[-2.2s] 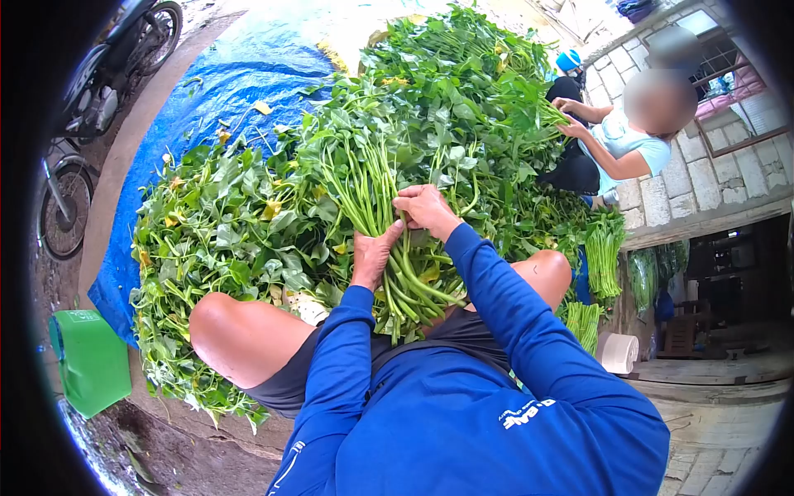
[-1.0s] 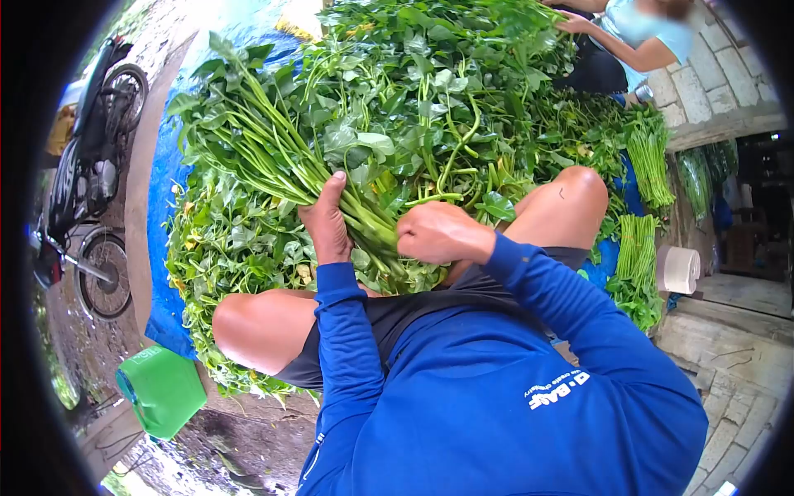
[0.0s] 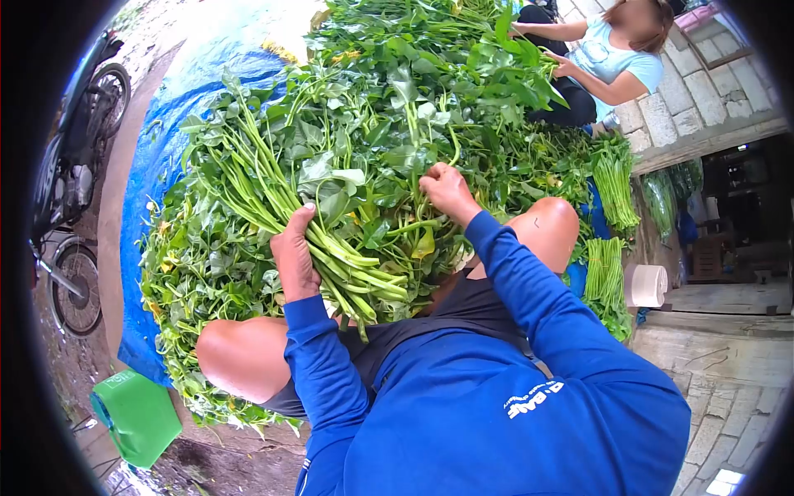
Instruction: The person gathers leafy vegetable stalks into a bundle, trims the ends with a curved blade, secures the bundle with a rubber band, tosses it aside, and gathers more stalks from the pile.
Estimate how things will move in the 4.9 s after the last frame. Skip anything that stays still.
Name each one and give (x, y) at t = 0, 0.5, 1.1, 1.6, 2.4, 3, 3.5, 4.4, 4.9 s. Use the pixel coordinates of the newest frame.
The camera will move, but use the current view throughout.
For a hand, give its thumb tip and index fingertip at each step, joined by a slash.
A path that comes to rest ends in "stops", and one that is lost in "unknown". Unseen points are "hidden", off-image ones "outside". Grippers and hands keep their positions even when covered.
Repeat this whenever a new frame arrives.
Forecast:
bundle of leafy green stalks: (275, 205) (280, 202) (283, 198) (289, 206) (290, 206) (295, 205) (300, 203) (314, 223) (315, 233)
single leafy green stalk: (422, 167) (428, 143) (431, 110) (422, 151) (385, 140) (399, 146) (402, 147) (333, 215) hidden
left hand: (304, 206)/(309, 205) (310, 208)/(315, 208) (314, 207)/(318, 209) (318, 211)/(324, 215) (321, 214)/(326, 217) (324, 214)/(328, 218) (333, 214)/(336, 216) (336, 228)/(348, 224) (350, 237)/(344, 225)
right hand: (425, 179)/(428, 178) (427, 169)/(437, 173) (444, 142)/(447, 124) (444, 168)/(436, 156) (401, 155)/(398, 140) (402, 165)/(396, 144) (400, 154)/(402, 140) (331, 218)/(328, 194) (332, 228)/(327, 209)

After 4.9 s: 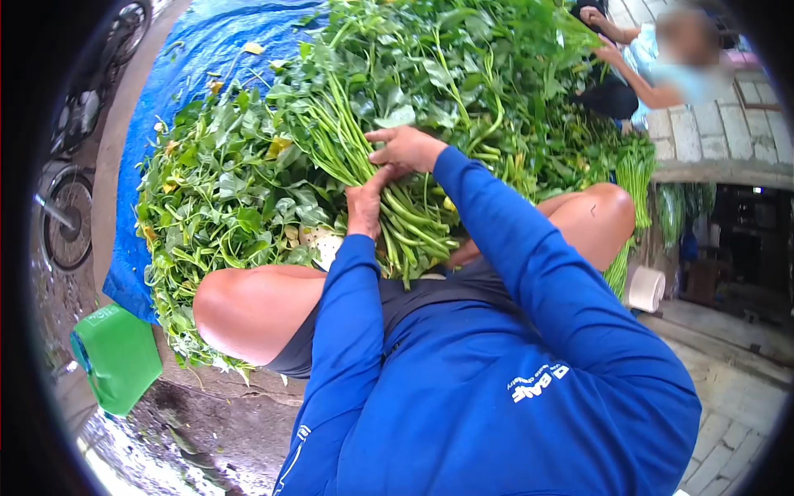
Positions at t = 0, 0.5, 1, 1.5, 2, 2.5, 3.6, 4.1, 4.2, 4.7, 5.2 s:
bundle of leafy green stalks: (350, 161) (351, 97) (342, 79) (260, 40) hidden (580, 22) (510, 233) (502, 250) (503, 246) (494, 249) (495, 248)
broad green leaf with thin stem: hidden (453, 111) (567, 141) (658, 149) hidden hidden hidden hidden hidden hidden hidden
left hand: (391, 170)/(383, 158) (381, 120)/(396, 117) (373, 101)/(383, 99) (271, 42)/(295, 43) unknown
right hand: (371, 158)/(365, 139) (475, 165)/(476, 168) (516, 220)/(522, 225) (619, 156)/(609, 143) (561, 152)/(556, 151) (725, 164)/(714, 140) (510, 247)/(512, 213) (520, 294)/(519, 264) (511, 301)/(509, 268) (497, 251)/(508, 248) (503, 254)/(506, 230)

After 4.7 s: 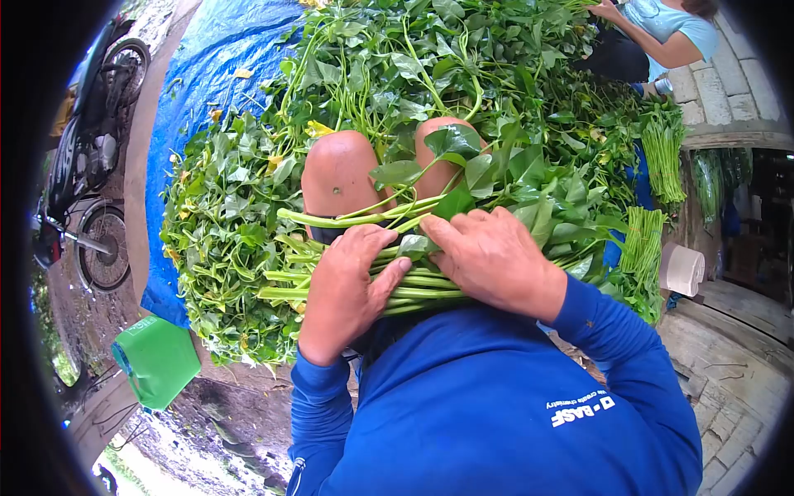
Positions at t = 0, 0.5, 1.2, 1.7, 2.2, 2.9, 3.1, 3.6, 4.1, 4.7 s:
bundle of leafy green stalks: (437, 254) (439, 252) (459, 253) (486, 258) (485, 264) (479, 265) (479, 267) (472, 272) (459, 264) (445, 207)
left hand: (403, 265)/(394, 234) (407, 239)/(396, 222) (437, 200)/(404, 204) (490, 242)/(471, 244) (477, 225)/(448, 242) (479, 225)/(469, 230) (468, 236)/(459, 215) (473, 241)/(462, 235) (470, 245)/(468, 244) (431, 206)/(437, 192)
right hand: (442, 256)/(458, 250) (452, 258)/(455, 230) (457, 260)/(482, 245) (489, 214)/(483, 195) (500, 310)/(501, 264) (500, 253)/(499, 228) (511, 267)/(505, 240) (501, 299)/(494, 279) (493, 300)/(485, 280) (458, 257)/(452, 240)

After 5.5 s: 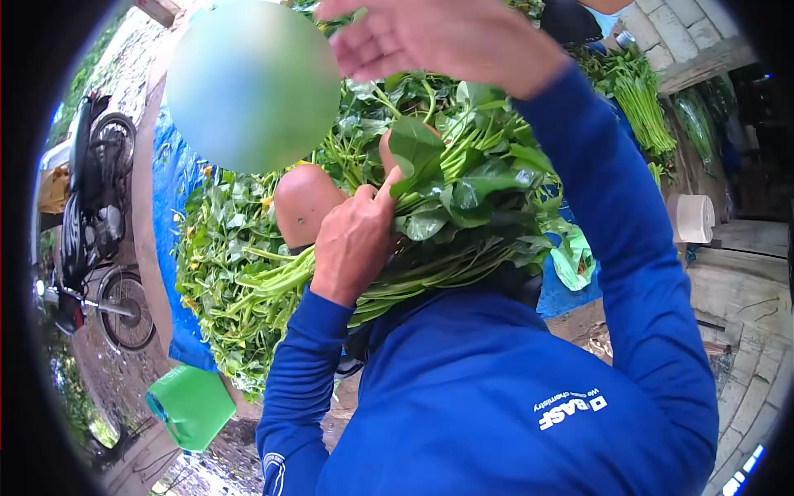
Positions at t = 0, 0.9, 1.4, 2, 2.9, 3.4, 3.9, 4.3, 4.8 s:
bundle of leafy green stalks: (416, 236) (411, 239) (414, 238) (428, 223) (416, 242) (402, 262) (398, 227) (344, 197) (142, 316)
left hand: (392, 227)/(394, 173) (372, 262)/(369, 205) (385, 264)/(370, 209) (409, 258)/(390, 202) (369, 327)/(340, 281) (333, 322)/(321, 288) (302, 257)/(304, 212) (346, 263)/(324, 202) (198, 325)/(173, 212)
right hand: outside/(318, 21) (355, 181)/(344, 127) (442, 226)/(379, 186) (477, 176)/(435, 155) (356, 321)/(343, 262) (381, 312)/(354, 269) (362, 240)/(341, 207) (335, 221)/(312, 167) (271, 373)/(192, 253)

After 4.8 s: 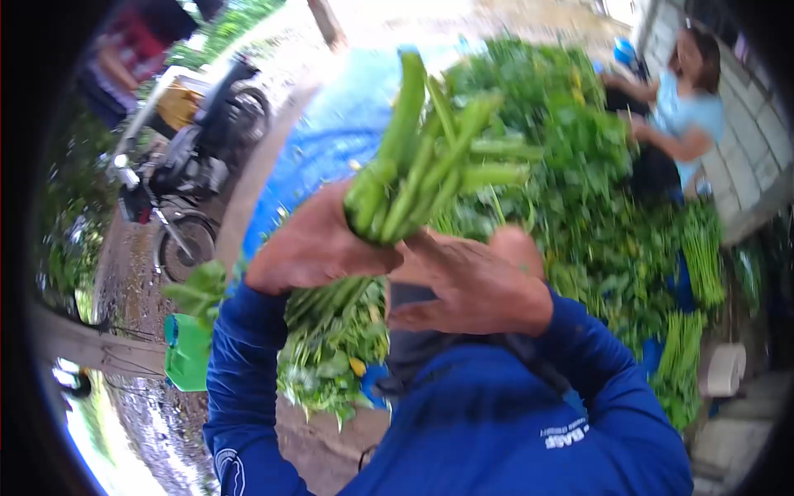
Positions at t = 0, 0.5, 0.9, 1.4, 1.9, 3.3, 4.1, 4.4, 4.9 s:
bundle of leafy green stalks: (360, 236) (482, 341) (485, 330) (489, 323) (488, 325) (466, 298) (494, 283) (502, 283) (313, 218)
left hand: (402, 258)/(417, 205) (515, 342)/(503, 322) (516, 343)/(504, 297) (519, 343)/(509, 292) (518, 344)/(510, 293) (491, 291)/(496, 280) (520, 287)/(507, 226) (515, 291)/(517, 255) (312, 158)/(316, 150)
right hand: (398, 317)/(390, 231) (558, 335)/(558, 317) (543, 316)/(540, 304) (544, 318)/(547, 312) (541, 317)/(542, 306) (548, 258)/(569, 199) (520, 230)/(516, 218) (520, 226)/(541, 188) (567, 322)/(570, 321)

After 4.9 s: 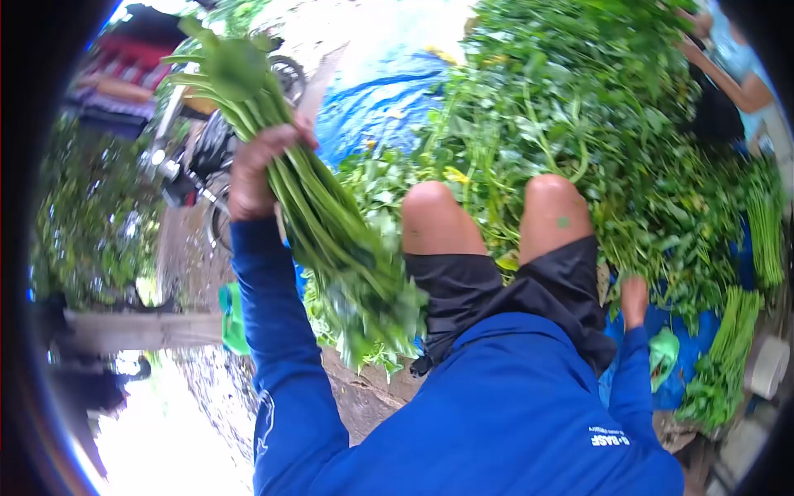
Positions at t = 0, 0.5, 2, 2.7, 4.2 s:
bundle of leafy green stalks: (304, 192) (248, 231) (386, 303) (271, 339) (346, 284)
left hand: (288, 133)/(298, 120) (247, 136)/(268, 124) (414, 286)/(418, 262) (234, 297)/(236, 282) (344, 248)/(343, 233)
right hand: (624, 281)/(627, 281) (584, 334)/(589, 334) (511, 250)/(488, 231) (510, 184)/(502, 168) (574, 469)/(581, 474)

